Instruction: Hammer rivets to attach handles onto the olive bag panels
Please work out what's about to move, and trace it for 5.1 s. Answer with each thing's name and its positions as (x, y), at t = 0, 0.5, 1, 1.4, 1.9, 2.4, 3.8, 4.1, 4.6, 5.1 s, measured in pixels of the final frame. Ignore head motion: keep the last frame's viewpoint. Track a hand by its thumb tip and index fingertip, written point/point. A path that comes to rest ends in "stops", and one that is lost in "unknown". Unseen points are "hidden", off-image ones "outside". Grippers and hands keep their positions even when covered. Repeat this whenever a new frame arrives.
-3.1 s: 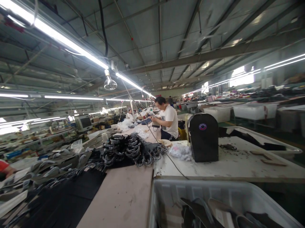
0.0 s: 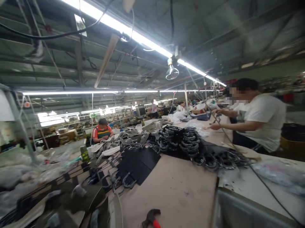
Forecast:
red-handled claw hammer: (155, 222) (155, 222) (155, 222) (155, 222) (155, 222) (155, 222) outside outside outside outside

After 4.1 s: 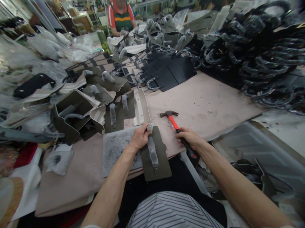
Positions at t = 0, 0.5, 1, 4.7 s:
red-handled claw hammer: (177, 129) (180, 123) (170, 137) (174, 130)
right hand: (176, 135)/(176, 133) (179, 133)/(184, 138) (177, 142)/(182, 147) (137, 108)/(137, 109)

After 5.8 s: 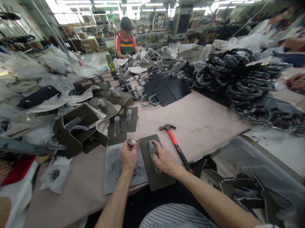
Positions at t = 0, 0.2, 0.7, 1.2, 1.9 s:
cylindrical metal rivet setter: (132, 142) (142, 135) (144, 136) (145, 137) (150, 139)
left hand: (138, 142)/(134, 138) (147, 136)/(143, 133) (150, 136)/(147, 135) (151, 138)/(148, 135) (152, 142)/(154, 139)
right hand: (155, 153)/(153, 140) (153, 155)/(152, 140) (152, 161)/(151, 153) (152, 160)/(151, 153) (180, 151)/(180, 150)

